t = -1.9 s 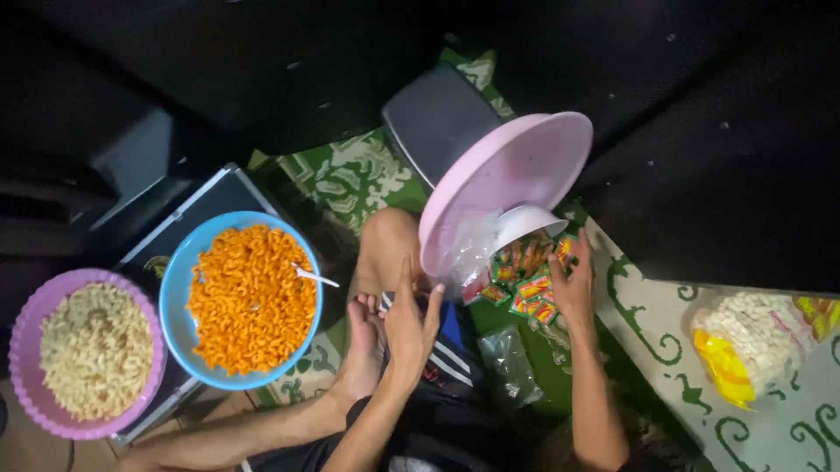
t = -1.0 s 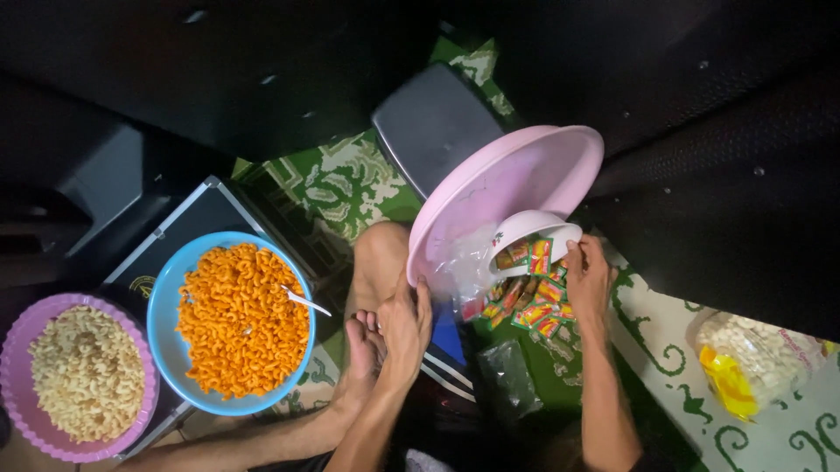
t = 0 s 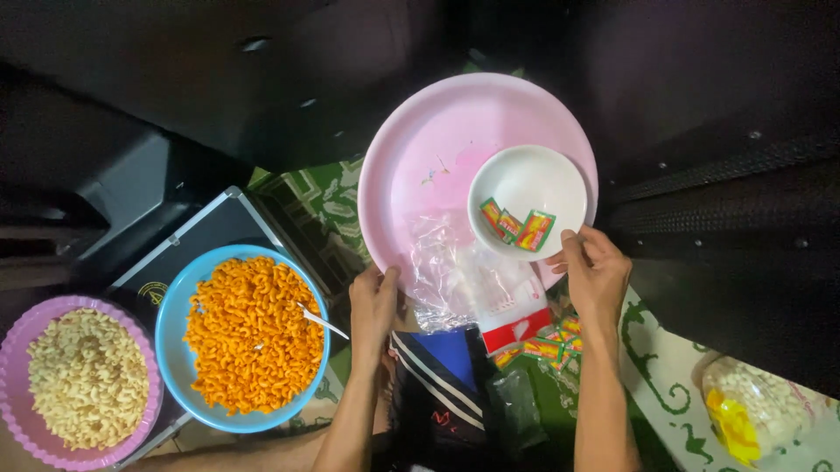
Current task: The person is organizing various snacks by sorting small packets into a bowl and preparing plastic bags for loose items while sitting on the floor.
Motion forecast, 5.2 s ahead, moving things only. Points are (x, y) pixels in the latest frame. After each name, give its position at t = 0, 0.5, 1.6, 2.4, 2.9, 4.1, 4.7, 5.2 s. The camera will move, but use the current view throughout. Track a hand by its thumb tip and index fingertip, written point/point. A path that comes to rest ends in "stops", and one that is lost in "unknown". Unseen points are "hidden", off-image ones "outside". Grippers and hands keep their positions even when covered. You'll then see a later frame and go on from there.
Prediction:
white bowl: (528, 202) (518, 156) stops
pack of plastic bags with red band: (509, 305) (508, 287) (506, 291) (468, 270) stops
crumpled clear plastic bag: (440, 271) (436, 260) (436, 248) (428, 234) (427, 228) (415, 221) stops
small clear plastic bag: (517, 406) (517, 406) (517, 406) (517, 406) (517, 406) (503, 389) (457, 305) (407, 233)
left hand: (397, 271)/(408, 287) (395, 262)/(405, 272) (458, 309)/(451, 280) (450, 283)/(420, 253) (408, 280)/(423, 240) (497, 436)/(486, 382) (413, 320)/(415, 300) (350, 236)/(370, 215)
right hand: (568, 235)/(566, 229) (564, 218)/(582, 195) (537, 303)/(548, 299) (484, 289)/(498, 280) (483, 275)/(465, 243) (530, 422)/(524, 416) (463, 316)/(475, 310) (455, 233)/(426, 224)

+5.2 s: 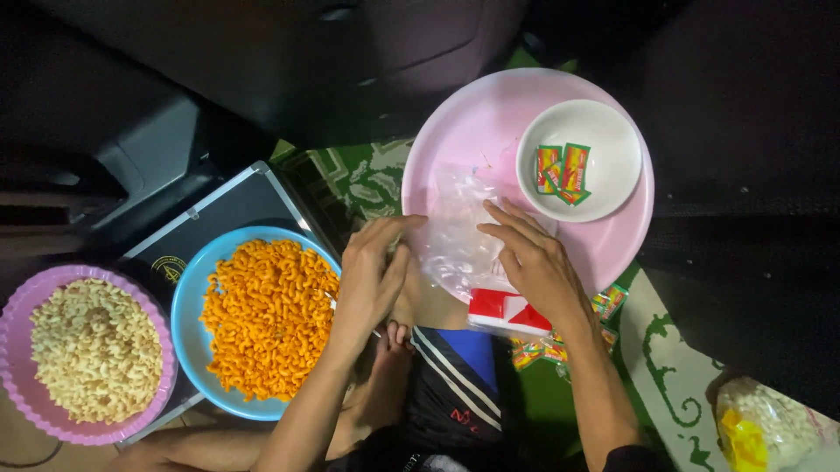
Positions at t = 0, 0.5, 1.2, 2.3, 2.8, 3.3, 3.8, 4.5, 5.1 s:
bunch of green-orange sachets: hidden hidden hidden (525, 335) (530, 340) (538, 356) (554, 384) (526, 150) (524, 148)
bunch of green-orange sachets: hidden hidden hidden (581, 336) (583, 342) (609, 360) (655, 334) (562, 166) (562, 166)
left hand: (404, 243)/(427, 221) (468, 309)/(460, 295) (545, 421)/(539, 401) (536, 339)/(536, 334) (538, 339)/(540, 336) (551, 360)/(547, 357) (563, 397)/(556, 406) (538, 171)/(513, 145) (535, 153)/(527, 131)
right hand: (508, 244)/(480, 232) (566, 280)/(534, 259) (606, 373)/(615, 342) (591, 352)/(608, 345) (593, 355)/(605, 352) (627, 373)/(636, 369) (680, 356)/(690, 352) (637, 225)/(684, 200) (637, 235)/(641, 221)

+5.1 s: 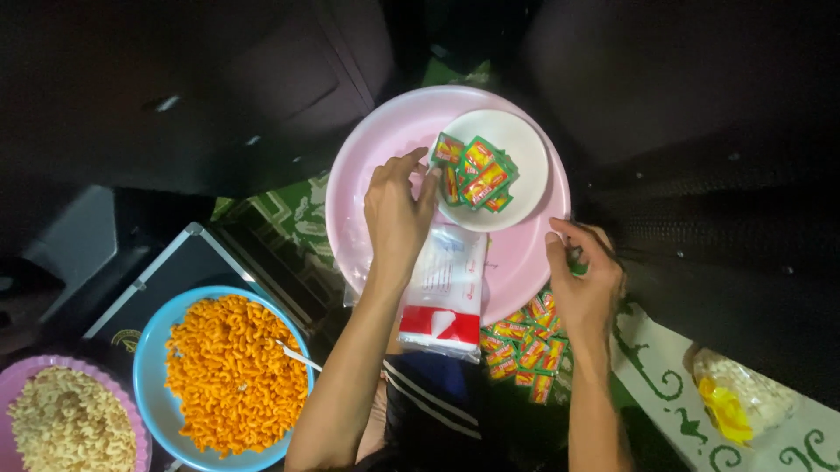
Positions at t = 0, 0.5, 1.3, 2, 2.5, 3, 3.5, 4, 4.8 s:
bunch of green-orange sachets: hidden hidden (508, 371) (508, 336) (521, 341) (512, 378) (448, 238) (470, 178) hidden
bunch of green-orange sachets: hidden hidden (564, 306) (550, 298) (569, 319) (590, 332) (523, 225) (497, 181) (484, 170)
left hand: (436, 173)/(425, 153) (444, 187)/(420, 154) (527, 376)/(484, 340) (512, 340)/(507, 328) (520, 347)/(519, 330) (501, 382)/(498, 363) (443, 250)/(430, 235) (435, 207)/(424, 180) (424, 178)/(422, 179)
right hand: (550, 236)/(551, 223) (559, 224)/(540, 198) (533, 319)/(589, 298) (540, 308)/(564, 294) (558, 327)/(579, 314) (584, 343)/(587, 322) (503, 234)/(522, 227) (518, 209)/(540, 190) (475, 193)/(497, 159)

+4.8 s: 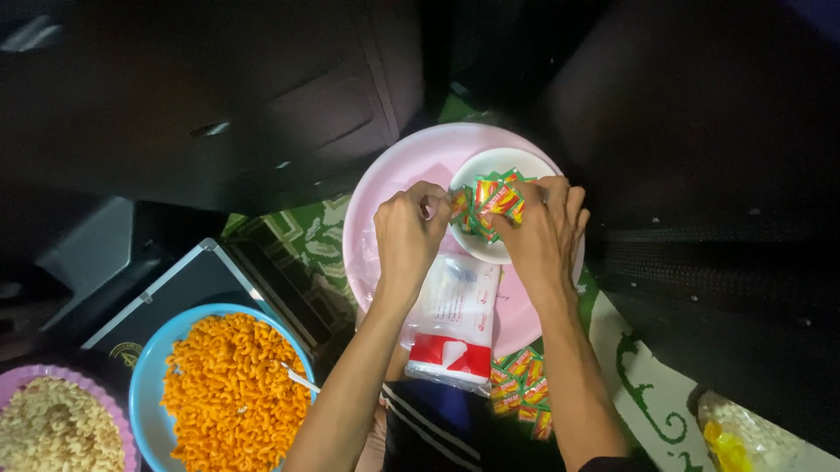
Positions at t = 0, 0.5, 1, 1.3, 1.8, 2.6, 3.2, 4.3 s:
bunch of green-orange sachets: (501, 199) (508, 219) (506, 211) stops
bunch of green-orange sachets: hidden hidden hidden hidden (493, 350) (487, 357) (490, 364) (459, 267)
bunch of green-orange sachets: hidden hidden hidden (561, 370) (556, 380) (558, 378) (564, 372) (566, 260)
left hand: (444, 204)/(443, 204) (468, 220)/(464, 221) (475, 434)/(465, 437) (501, 415)/(494, 398) (483, 361)/(488, 350) (477, 348)/(473, 344) (486, 367)/(484, 355) (444, 295)/(440, 293)
right hand: (492, 221)/(515, 190) (521, 210)/(520, 204) (616, 317)/(611, 302) (556, 381)/(574, 349) (547, 393)/(576, 372) (562, 389)/(572, 379) (570, 378)/(581, 374) (570, 269)/(575, 255)

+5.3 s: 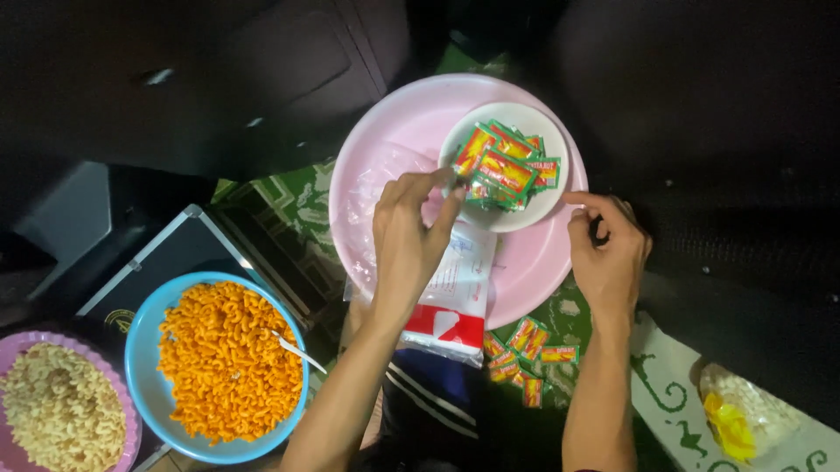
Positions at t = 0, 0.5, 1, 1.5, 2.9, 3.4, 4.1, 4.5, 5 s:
bunch of green-orange sachets: (500, 359) (500, 359) (504, 365) (501, 357) (481, 396) (474, 153) stops
bunch of green-orange sachets: (558, 354) (558, 354) (552, 364) (528, 383) (579, 311) (494, 184) stops
green-orange sachet: hidden hidden hidden hidden (522, 337) (522, 337) (522, 337) (511, 356) (514, 387)
green-orange sachet: hidden hidden hidden hidden (539, 351) (539, 351) (539, 349) (539, 357) (555, 413)
left hand: (462, 192)/(452, 178) (515, 435)/(509, 437) (499, 379)/(497, 333) (501, 367)/(492, 338) (497, 423)/(494, 396) (484, 203)/(449, 168) (503, 392)/(492, 395) (506, 381)/(494, 359) (506, 408)/(505, 406)
right hand: (581, 217)/(567, 197) (587, 354)/(578, 342) (550, 368)/(562, 357) (528, 399)/(537, 381) (588, 324)/(593, 312) (569, 216)/(587, 197) (537, 353)/(543, 320) (530, 359)/(535, 344) (540, 394)/(551, 374)

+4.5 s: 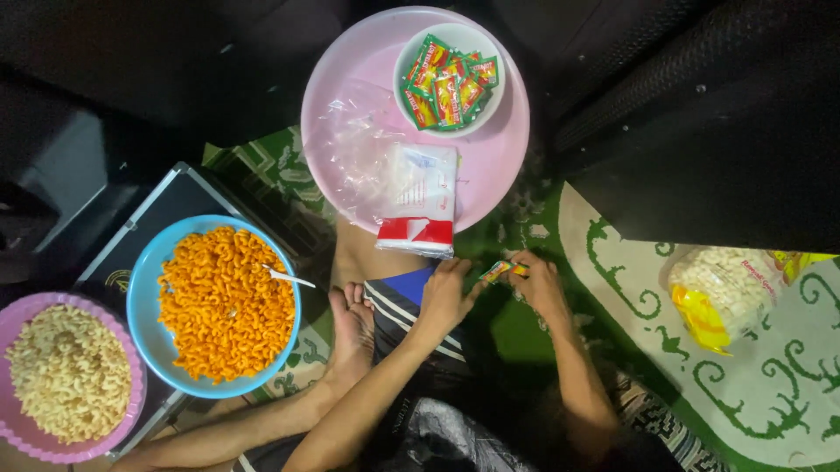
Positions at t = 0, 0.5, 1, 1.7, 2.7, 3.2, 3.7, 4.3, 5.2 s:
green-orange sachet: (491, 274) (492, 285) (407, 165) (418, 93) (421, 80) (413, 84) (416, 82) (416, 83) (413, 89)
green-orange sachet: (516, 270) (524, 284) (492, 147) (451, 71) (457, 59) (451, 78) (461, 74) (451, 61) (451, 72)
left hand: (485, 286)/(473, 271) (482, 293)/(482, 294) (394, 174)/(393, 173) (418, 126)/(413, 117) (430, 98)/(411, 61) (414, 140)/(401, 120) (430, 138)/(419, 121) (432, 112)/(419, 81) (356, 114)/(363, 114)
right hand: (510, 278)/(513, 265) (512, 276)/(521, 264) (517, 145)/(515, 141) (458, 102)/(466, 82) (451, 83)/(460, 54) (467, 111)/(473, 95) (484, 85)/(491, 90) (458, 66)/(470, 43) (462, 107)/(461, 83)

